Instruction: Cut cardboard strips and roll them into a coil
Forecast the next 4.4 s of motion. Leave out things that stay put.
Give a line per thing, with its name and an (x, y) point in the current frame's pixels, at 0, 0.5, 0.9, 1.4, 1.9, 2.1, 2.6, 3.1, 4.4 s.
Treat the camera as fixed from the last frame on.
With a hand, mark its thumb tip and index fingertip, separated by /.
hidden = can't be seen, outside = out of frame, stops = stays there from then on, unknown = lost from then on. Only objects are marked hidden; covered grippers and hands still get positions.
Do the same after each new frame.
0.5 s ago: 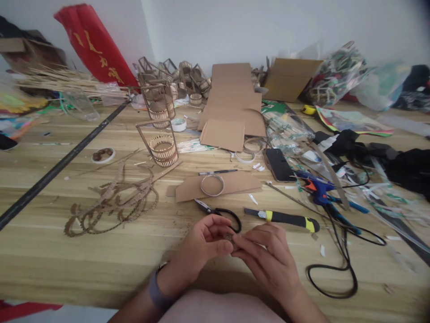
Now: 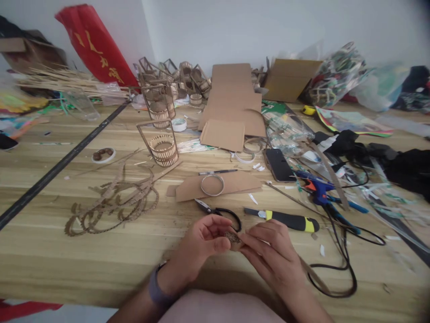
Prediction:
corrugated cardboard strip coil: (234, 240) (233, 241) (228, 235) (229, 235) (223, 227) (226, 230) (204, 206) (222, 225) (227, 246)
thin roll of tape: (212, 185) (212, 185) (212, 185) (212, 185) (212, 185) (212, 185) (212, 185) (208, 190) (214, 208)
left hand: (233, 244)/(229, 224) (232, 241)/(233, 223) (236, 244)/(230, 221) (237, 247)/(236, 232) (226, 233)/(228, 218) (227, 237)/(231, 221) (195, 208)/(195, 199) (211, 226)/(216, 217) (217, 242)/(224, 236)
right hand: (244, 241)/(238, 237) (244, 240)/(234, 232) (241, 238)/(229, 234) (249, 242)/(233, 240) (238, 247)/(228, 240) (236, 238)/(233, 225) (227, 208)/(221, 204) (216, 203)/(209, 203) (237, 207)/(223, 196)

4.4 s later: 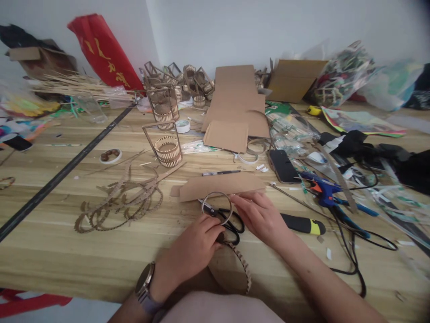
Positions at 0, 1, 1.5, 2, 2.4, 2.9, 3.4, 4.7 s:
corrugated cardboard strip coil: (230, 246) (231, 235) (230, 231) (231, 233) (232, 236) (238, 244) (238, 247) (237, 239)
thin roll of tape: (217, 208) (204, 195) stops
left hand: (220, 242)/(227, 236) (222, 228)/(227, 218) (227, 235)/(228, 222) (231, 236)/(228, 228) (236, 239)/(231, 233) (235, 244)/(236, 242) (232, 244)/(239, 246) (230, 241)/(231, 234)
right hand: (240, 208)/(227, 196) (239, 217)/(244, 201) (234, 222)/(242, 204) (236, 225)/(246, 207) (239, 232)/(252, 206) (238, 229)/(247, 204) (237, 231)/(239, 206) (240, 236)/(242, 217)

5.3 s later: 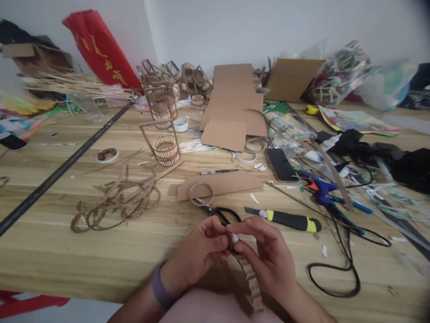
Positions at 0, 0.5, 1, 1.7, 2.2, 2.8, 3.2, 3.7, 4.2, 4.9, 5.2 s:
corrugated cardboard strip coil: (234, 244) (232, 234) (230, 231) (230, 227) stops
left hand: (233, 238)/(219, 236) (231, 228)/(219, 228) (230, 223)/(220, 225) (231, 222)/(222, 223) (231, 223)/(223, 223) (232, 222)/(221, 222) (231, 219)/(221, 221) (231, 217)/(222, 220) (230, 217)/(222, 219) (230, 219)/(222, 222) (231, 220)/(224, 222)
right hand: (237, 243)/(244, 223) (245, 218)/(244, 207) (236, 225)/(226, 218) (240, 219)/(245, 214) (243, 220)/(245, 216) (241, 219)/(238, 221) (240, 221)/(235, 219) (241, 219)/(236, 220) (240, 218)/(241, 213) (240, 220)/(241, 218) (240, 220)/(242, 218)

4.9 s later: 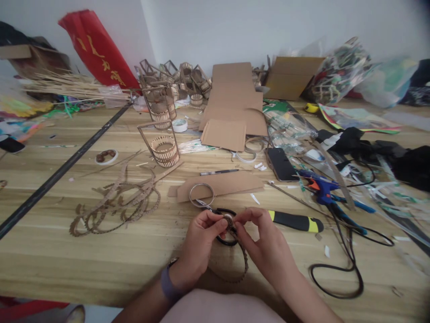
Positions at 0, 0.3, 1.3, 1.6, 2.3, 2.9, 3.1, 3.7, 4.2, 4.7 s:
corrugated cardboard strip coil: (230, 225) (230, 226) (236, 238) (238, 240) (241, 242) (223, 221) (223, 223) (241, 241) (249, 256) (240, 231)
left hand: (231, 221)/(223, 223) (231, 222)/(224, 224) (240, 235)/(226, 234) (241, 235)/(225, 235) (242, 241)/(227, 241) (225, 214)/(211, 216) (227, 216)/(207, 222) (241, 240)/(214, 239) (241, 254)/(226, 265) (226, 235)/(230, 241)
right hand: (241, 221)/(242, 219) (240, 222)/(242, 220) (262, 205)/(264, 201) (286, 200)/(283, 198) (254, 213)/(257, 213) (245, 251)/(233, 247) (247, 249)/(240, 258) (246, 237)/(256, 244) (246, 261)/(241, 232) (238, 236)/(247, 225)

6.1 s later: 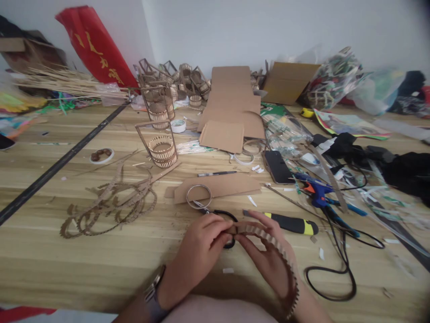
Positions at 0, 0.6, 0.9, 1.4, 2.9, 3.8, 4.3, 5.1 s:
left hand: (226, 233)/(234, 225) (223, 231)/(233, 227) (220, 232)/(231, 228) (222, 226)/(227, 227) (222, 231)/(227, 224) (225, 235)/(233, 232) stops
right hand: (239, 232)/(247, 212) (239, 234)/(243, 202) (233, 233)/(229, 204) (233, 229)/(230, 224) (233, 233)/(239, 205) (232, 235)/(230, 208) (234, 234)/(234, 228) (235, 234)/(235, 219)

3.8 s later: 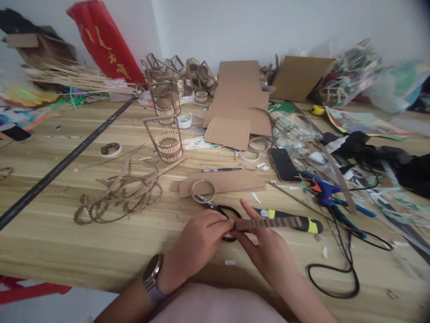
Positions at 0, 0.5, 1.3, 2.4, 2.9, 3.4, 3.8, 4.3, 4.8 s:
corrugated cardboard strip coil: (239, 224) (239, 225) (239, 224) (239, 226) (242, 231) (241, 223) (242, 225) (239, 225) (234, 217)
left hand: (229, 229)/(236, 227) (228, 226)/(235, 228) (229, 226)/(235, 228) (229, 230)/(236, 224) (228, 232)/(242, 230) (227, 227)/(236, 219) (225, 230)/(240, 225) (226, 226)/(235, 229) (233, 231)/(232, 205)
right hand: (235, 229)/(234, 204) (237, 228)/(237, 222) (238, 228)/(238, 214) (240, 227)/(254, 196) (237, 233)/(240, 199) (241, 226)/(244, 203) (237, 230)/(238, 201) (236, 230)/(237, 202) (239, 218)/(245, 200)

